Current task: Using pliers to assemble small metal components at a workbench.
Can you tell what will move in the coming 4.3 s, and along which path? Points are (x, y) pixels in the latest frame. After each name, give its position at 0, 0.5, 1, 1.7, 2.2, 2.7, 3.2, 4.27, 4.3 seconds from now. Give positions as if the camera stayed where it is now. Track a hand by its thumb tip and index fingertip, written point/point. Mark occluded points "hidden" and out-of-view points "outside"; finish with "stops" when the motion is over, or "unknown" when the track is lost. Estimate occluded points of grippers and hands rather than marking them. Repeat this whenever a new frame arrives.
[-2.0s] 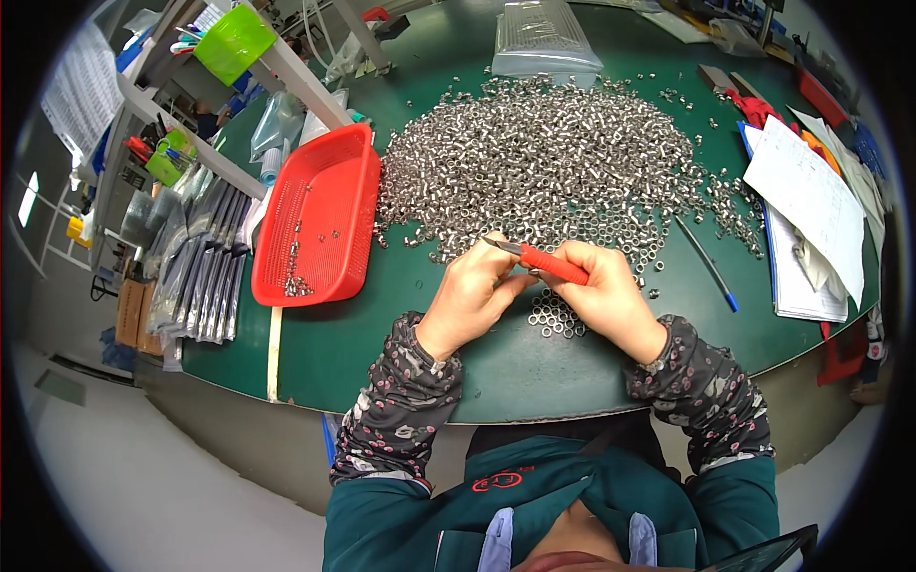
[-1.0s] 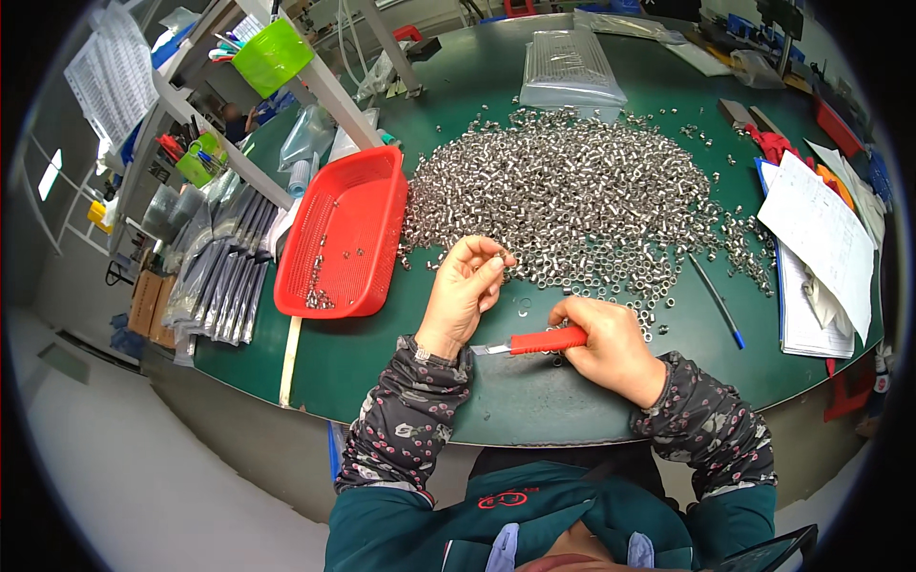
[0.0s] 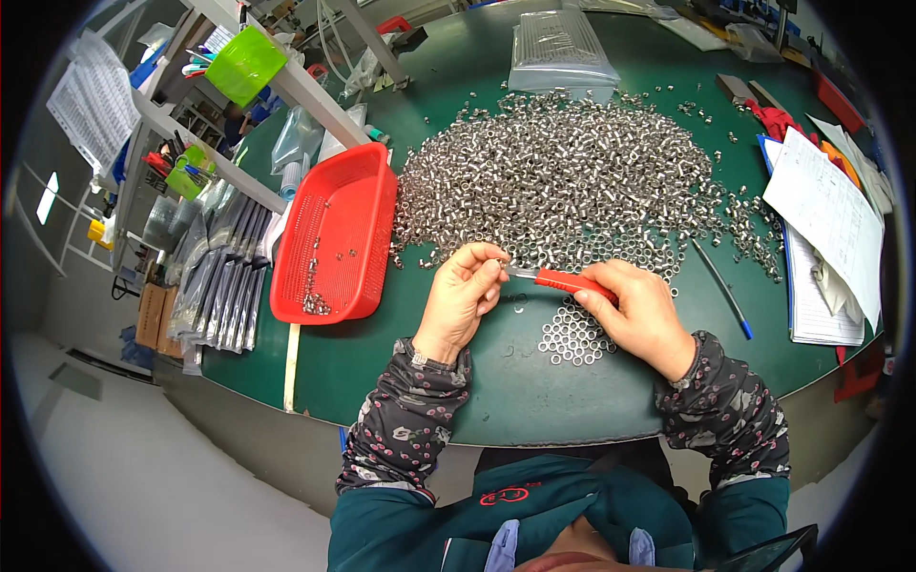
small metal ring: (505, 266) (505, 268) (505, 269) (504, 272) (504, 273) (504, 279) (503, 286) (504, 268) (502, 268)
left hand: (494, 262)/(500, 256) (495, 259)/(504, 259) (496, 258)/(504, 264) (497, 258)/(504, 270) (493, 255)/(503, 275) (495, 254)/(503, 281) (501, 266)/(492, 294) (499, 260)/(505, 280) (491, 254)/(504, 269)
right hand: (579, 296)/(586, 287) (584, 293)/(589, 280) (585, 293)/(591, 278) (586, 294)/(594, 277) (583, 297)/(592, 280) (580, 302)/(589, 288) (584, 302)/(589, 279) (599, 286)/(597, 262) (597, 288)/(597, 263)

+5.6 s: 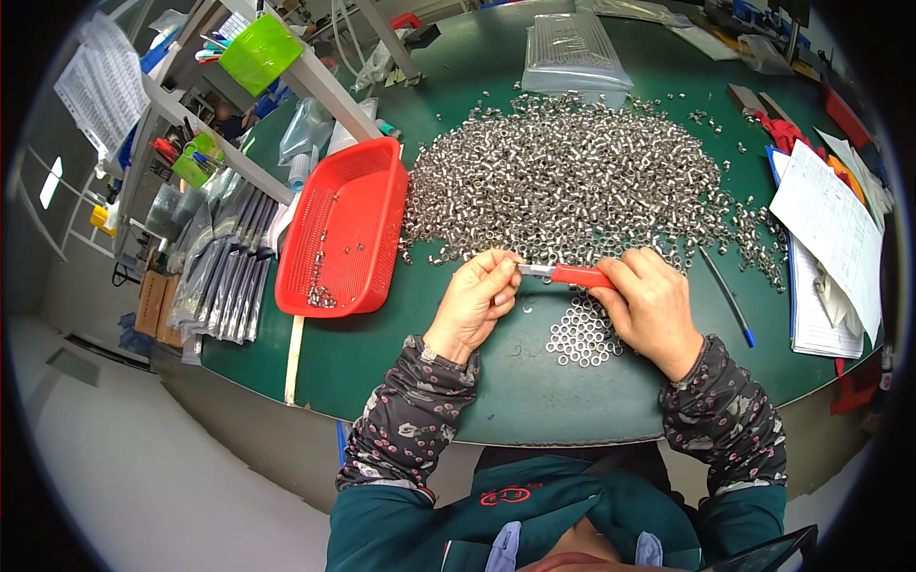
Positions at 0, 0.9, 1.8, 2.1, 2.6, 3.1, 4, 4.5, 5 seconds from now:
red utility knife: (575, 275) (564, 318) (572, 277) (576, 269) (575, 277) (572, 281) (580, 264) (586, 263) (596, 234)
small metal ring: (517, 266) (491, 249) (508, 260) (502, 255) (507, 257) (512, 264) (492, 263) hidden hidden
left hand: (505, 262)/(518, 262) (478, 242)/(496, 248) (496, 259)/(510, 262) (487, 249)/(508, 249) (491, 251)/(501, 248) (498, 253)/(509, 253) (481, 242)/(502, 267) (328, 207)/(324, 187) (490, 296)/(502, 265)
right hand: (599, 292)/(608, 272) (593, 322)/(588, 305) (599, 293)/(602, 272) (601, 291)/(607, 267) (597, 295)/(602, 275) (594, 297)/(599, 279) (604, 284)/(609, 263) (609, 283)/(614, 261) (614, 258)/(619, 239)

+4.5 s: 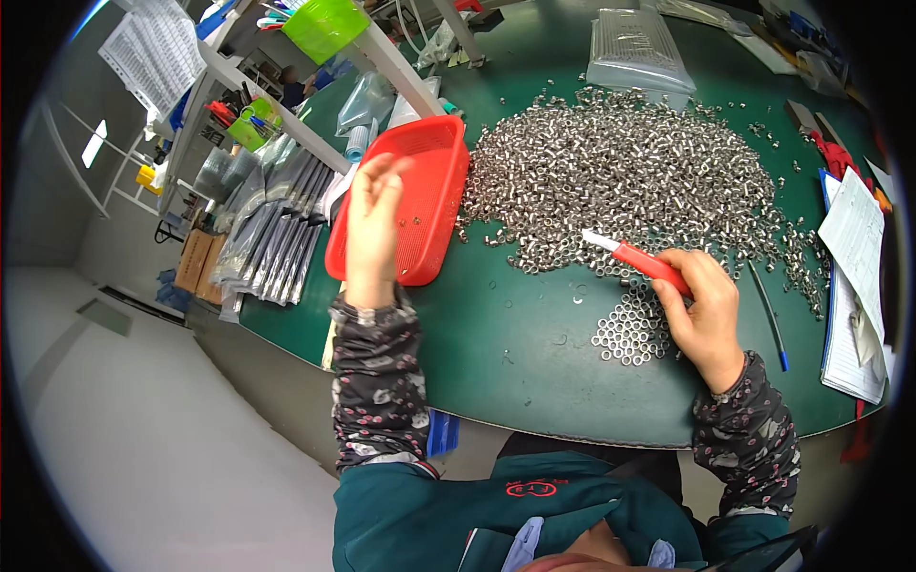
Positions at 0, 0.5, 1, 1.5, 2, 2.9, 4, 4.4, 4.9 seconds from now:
red utility knife: (640, 260) (652, 232) (646, 244) (635, 262) (626, 274) (627, 270) (624, 273) (622, 274) (620, 283)
left hand: (392, 176)/(389, 157) (544, 281)/(559, 251) (593, 279)/(590, 267) (554, 236)/(562, 238) (560, 236)/(569, 240) (560, 236)/(570, 245) (562, 233)/(569, 253) (559, 230)/(564, 259) (562, 233)/(558, 269)
right hand: (660, 282)/(667, 262) (668, 258)/(673, 241) (662, 269)/(670, 247) (653, 283)/(660, 264) (643, 290)/(647, 276) (647, 289)/(654, 270) unknown

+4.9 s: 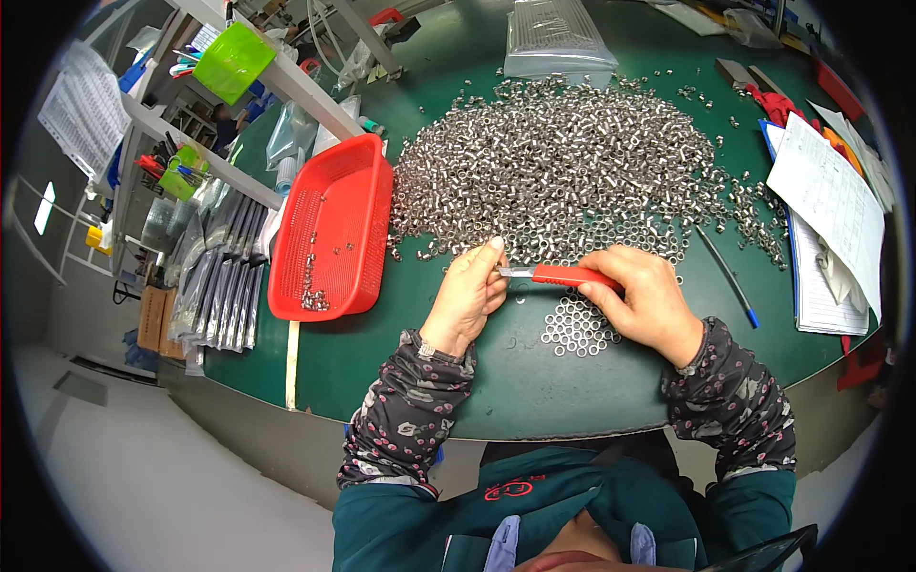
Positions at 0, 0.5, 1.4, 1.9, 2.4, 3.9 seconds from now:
red utility knife: (561, 276) (561, 274) (571, 255) (566, 264) (567, 259) (566, 268)
small metal ring: (499, 267) (504, 275) (501, 251) (504, 251) (507, 253) (496, 247)
left hand: (493, 236)/(495, 274) (508, 253)/(489, 280) (494, 240)/(499, 266) (493, 246)/(497, 240) (495, 244)/(503, 249) (485, 238)/(494, 241)
right hand: (584, 287)/(588, 271) (593, 284)/(592, 263) (603, 268)/(601, 248) (590, 277)/(593, 261) (594, 275)/(598, 252) (588, 283)/(594, 265)

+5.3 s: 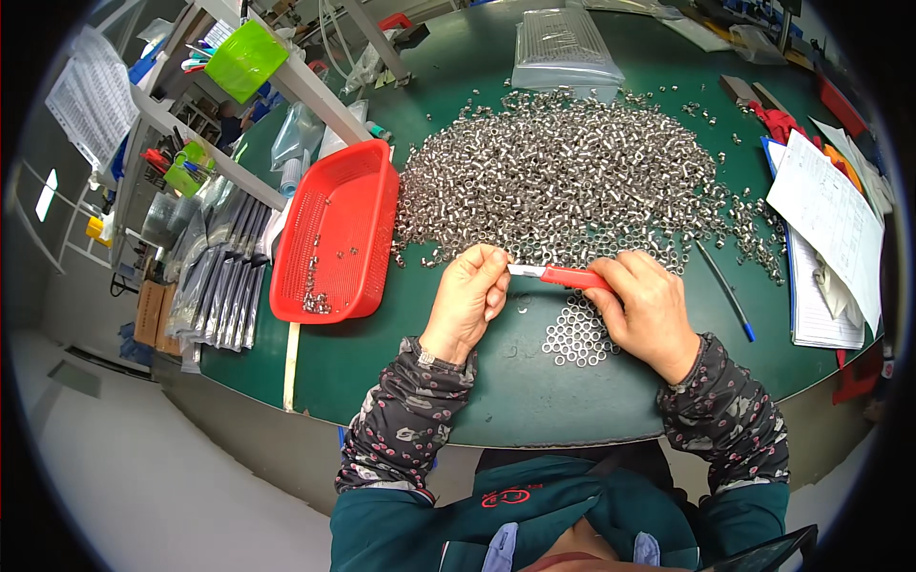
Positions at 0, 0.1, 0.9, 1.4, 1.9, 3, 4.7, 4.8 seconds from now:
red utility knife: (568, 277) (568, 276) (570, 274) (579, 263) (553, 314) (554, 306) (565, 282) (566, 280)
small metal ring: (508, 266) (508, 266) (503, 262) (498, 261) (489, 249) stops
left hand: (495, 248)/(506, 263) (495, 248)/(506, 263) (490, 242)/(504, 263) (484, 239)/(502, 266) (477, 239)/(494, 248) stops
right hand: (592, 293)/(601, 276) (593, 292)/(601, 274) (595, 293)/(602, 273) (603, 280)/(609, 261) (585, 326)/(579, 305) (582, 318)/(583, 295) (590, 300)/(596, 276) (590, 300)/(596, 276)

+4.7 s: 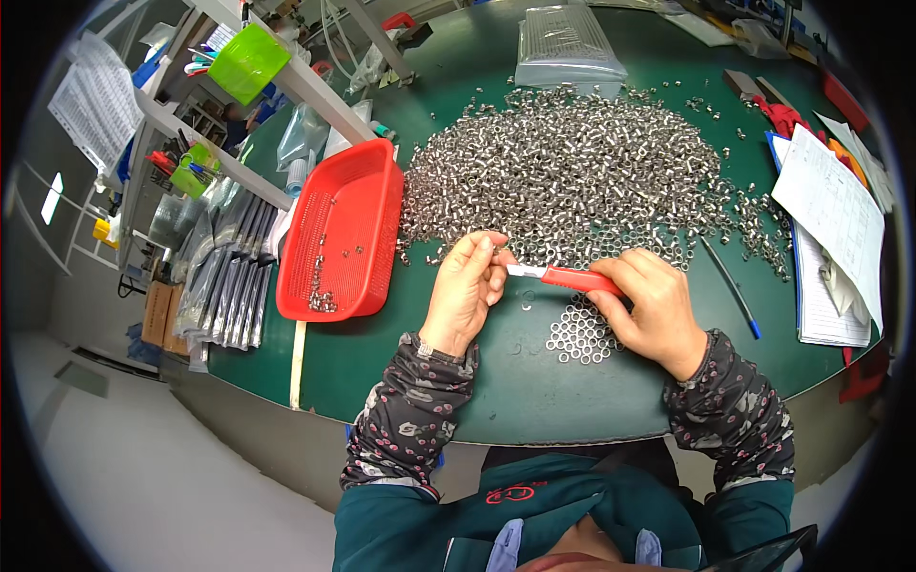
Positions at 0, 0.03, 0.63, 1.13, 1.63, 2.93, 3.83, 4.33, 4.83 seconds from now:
red utility knife: (570, 279) (570, 277) (570, 275) (570, 274) (570, 270) (563, 296) (581, 258) (579, 268) (573, 276)
small metal ring: (495, 246) (497, 247) (510, 259) (510, 262) (507, 258) (477, 247) hidden hidden hidden
small metal ring: hidden hidden hidden hidden hidden hidden (536, 265) (511, 253) (515, 258)
left hand: (483, 237)/(502, 239) (483, 237)/(502, 240) (500, 246)/(514, 255) (502, 245)/(514, 260) (495, 241)/(514, 262) (463, 228)/(486, 255) (535, 275)/(520, 269) (498, 249)/(504, 241) (504, 252)/(510, 245)
right hand: (595, 297)/(600, 273) (595, 297)/(601, 273) (593, 292)/(600, 274) (593, 290)/(598, 270) (598, 287)/(602, 266) (594, 306)/(593, 287) (607, 278)/(612, 253) (600, 284)/(605, 266) (596, 290)/(597, 274)

